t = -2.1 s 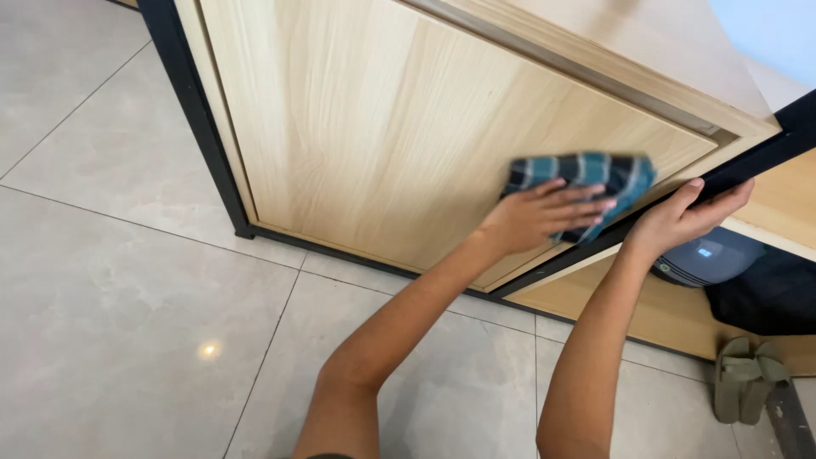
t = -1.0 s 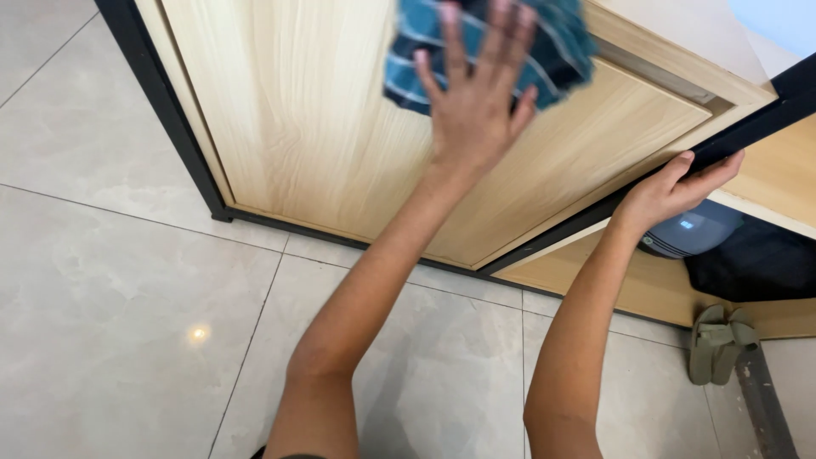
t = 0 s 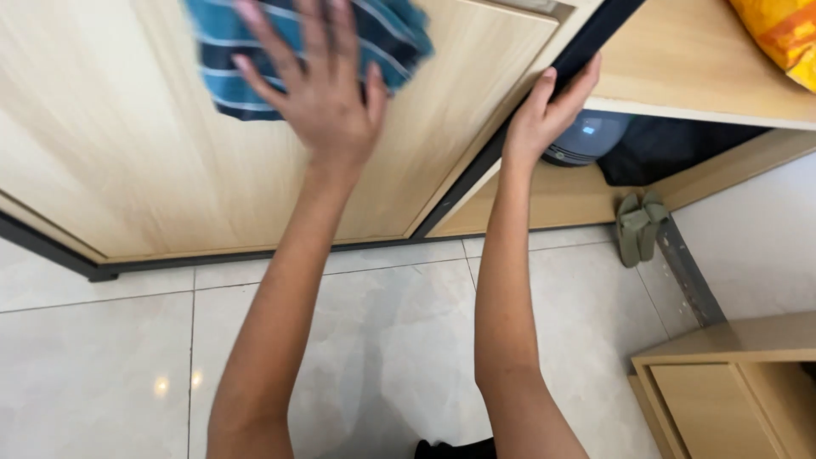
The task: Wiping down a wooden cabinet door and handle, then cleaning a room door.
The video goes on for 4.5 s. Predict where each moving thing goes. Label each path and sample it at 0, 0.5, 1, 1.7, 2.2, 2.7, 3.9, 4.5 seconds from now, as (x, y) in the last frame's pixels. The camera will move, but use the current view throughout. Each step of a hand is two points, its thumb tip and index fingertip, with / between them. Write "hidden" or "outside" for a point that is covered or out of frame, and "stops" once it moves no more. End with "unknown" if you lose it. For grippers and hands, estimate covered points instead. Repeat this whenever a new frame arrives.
blue plaid cloth: (306, 48) (303, 80) (125, 134) (216, 89) (73, 35) (96, 9) (84, 70) (98, 73)
left hand: (362, 67)/(334, 9) (309, 106)/(313, 62) (104, 71)/(107, 56) (274, 139)/(305, 106) (133, 49)/outside (190, 44)/outside (165, 94)/(70, 47) (219, 93)/(109, 54)
right hand: (554, 72)/(600, 52) (535, 77)/(581, 56) (505, 82)/(556, 56) (484, 83)/(541, 55) (325, 120)/(348, 73) (322, 117)/(327, 64) (349, 120)/(361, 78) (354, 116)/(367, 75)

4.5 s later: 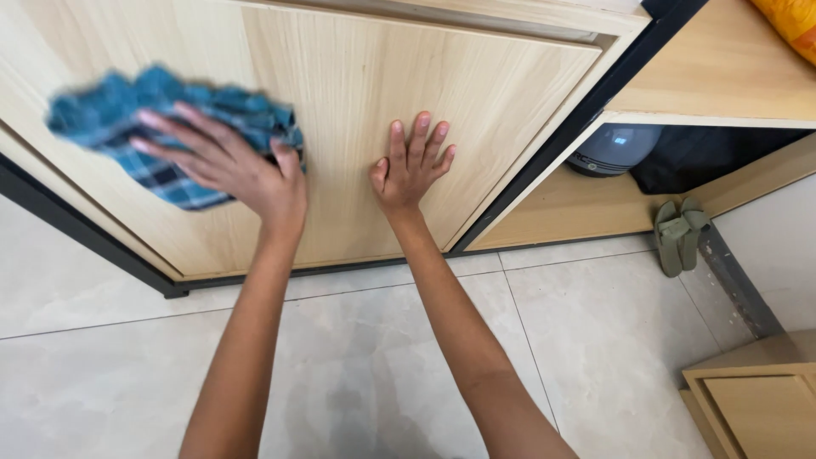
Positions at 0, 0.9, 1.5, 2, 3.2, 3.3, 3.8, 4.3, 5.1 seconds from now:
blue plaid cloth: (179, 134) (139, 81) (265, 60) (244, 65) (513, 91) (487, 82) (246, 142) (449, 152) (479, 173)
left hand: (273, 143)/(188, 118) (237, 97)/(138, 66) (322, 96)/(347, 48) (316, 96)/(298, 28) (44, 89)/outside (59, 90)/outside (83, 116)/outside (92, 138)/outside (127, 173)/(49, 159)
right hand: (386, 154)/(398, 119) (395, 147)/(407, 113) (391, 146)/(403, 112) (387, 147)/(404, 114) (531, 96)/(546, 101) (503, 98)/(508, 110) (269, 179)/(244, 145) (411, 174)/(447, 151) (440, 190)/(484, 177)

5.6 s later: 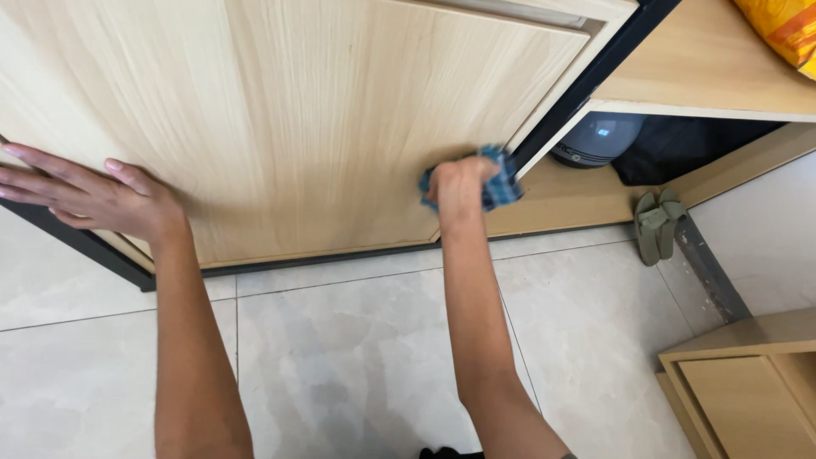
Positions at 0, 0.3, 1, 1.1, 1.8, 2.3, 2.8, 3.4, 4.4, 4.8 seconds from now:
blue plaid cloth: (474, 181) (497, 85) (506, 48) (436, 41) (541, 68) (417, 14) outside (372, 73) (407, 114) (24, 143)
left hand: (107, 168)/(27, 159) (100, 171)/(26, 162) (93, 165)/(20, 153) (90, 165)/(15, 154) (159, 86)/(73, 64) (395, 90)/(386, 4) (71, 80)/outside (374, 113)/(377, 65) (413, 160)/(433, 113) (99, 136)/(10, 141)
right hand: (495, 159)/(464, 168) (439, 126)/(485, 104) (442, 95)/(504, 70) (384, 99)/(431, 58) (496, 81)/(556, 71) (423, 75)/(437, 10) (562, 74)/(596, 26) (497, 90)/(582, 16) (515, 76)/(575, 16) (496, 79)/(569, 17)

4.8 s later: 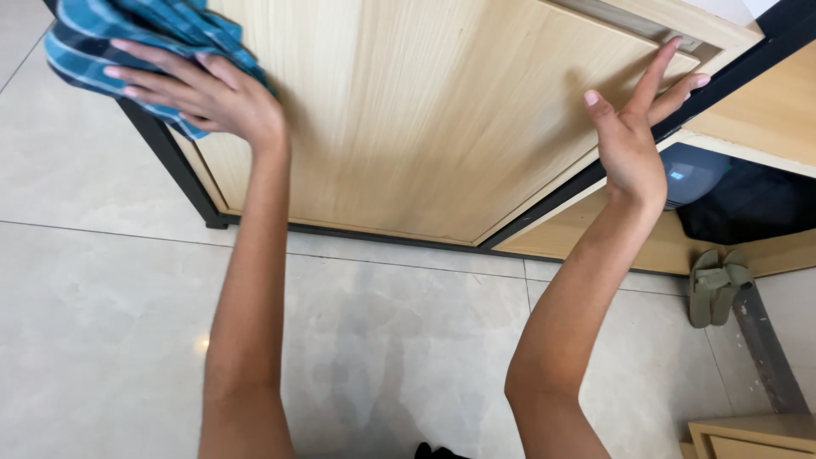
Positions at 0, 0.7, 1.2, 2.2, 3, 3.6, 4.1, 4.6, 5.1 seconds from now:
blue plaid cloth: (153, 57) (469, 194) (184, 109) (156, 63) (450, 46) (501, 167) (495, 161) (414, 240) (480, 96)
left hand: (214, 66)/(141, 54) (460, 211)/(489, 202) (233, 115)/(168, 105) (240, 7)/(171, 4) (383, 19)/(399, 13) (387, 8)/(408, 53) (385, 5)/(399, 67) (369, 6)/(385, 65) (377, 6)/(382, 61)
right hand: (589, 91)/(680, 44) (607, 88)/(686, 44) (590, 104)/(671, 51) (595, 113)/(673, 58) (450, 62)/(488, 15) (490, 178)/(525, 170) (475, 170)/(515, 163) (455, 213)/(432, 209) (540, 79)/(536, 62)

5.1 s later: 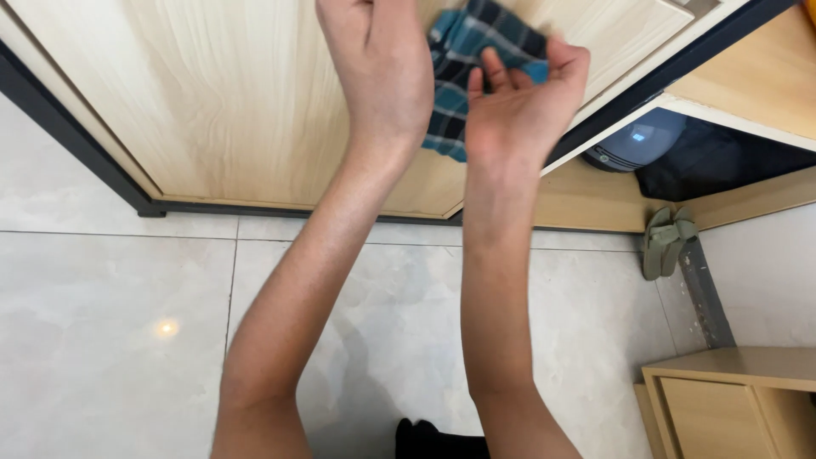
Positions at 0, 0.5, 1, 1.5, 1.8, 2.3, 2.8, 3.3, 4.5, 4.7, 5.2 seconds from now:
blue plaid cloth: (482, 70) (404, 203) (567, 40) (327, 204) (342, 106) (596, 24) outside outside outside outside (405, 19)
left hand: outside/(392, 30) outside/(396, 40) outside/(393, 23) outside outside (541, 81)/(594, 51) (502, 62)/outside (421, 42)/outside (380, 5)/outside (234, 0)/outside (446, 74)/(460, 18)
right hand: (550, 51)/(540, 33) (377, 229)/(367, 212) (493, 76)/(546, 34) (340, 226)/(328, 204) (373, 147)/(362, 128) (490, 99)/(462, 71) (445, 75)/(441, 40) (600, 49)/(593, 24) (533, 42)/(621, 31) (530, 42)/(620, 30) (526, 43)/(611, 29)

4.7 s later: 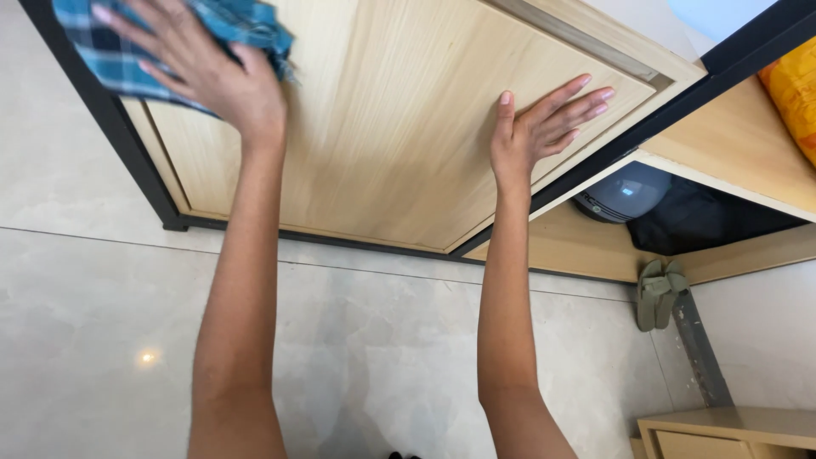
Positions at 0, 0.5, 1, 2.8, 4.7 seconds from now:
blue plaid cloth: (172, 48) (392, 71) (256, 91) hidden hidden
light wooden cabinet door: (363, 128) (363, 128) (363, 128) (363, 128) (350, 147)
left hand: (243, 51)/(170, 6) (430, 119)/(439, 72) (303, 125)/(307, 86) unknown
right hand: (506, 93)/(585, 85) (502, 94)/(577, 84) (498, 103)/(577, 89) (506, 103)/(583, 89) (549, 53)/(549, 71)

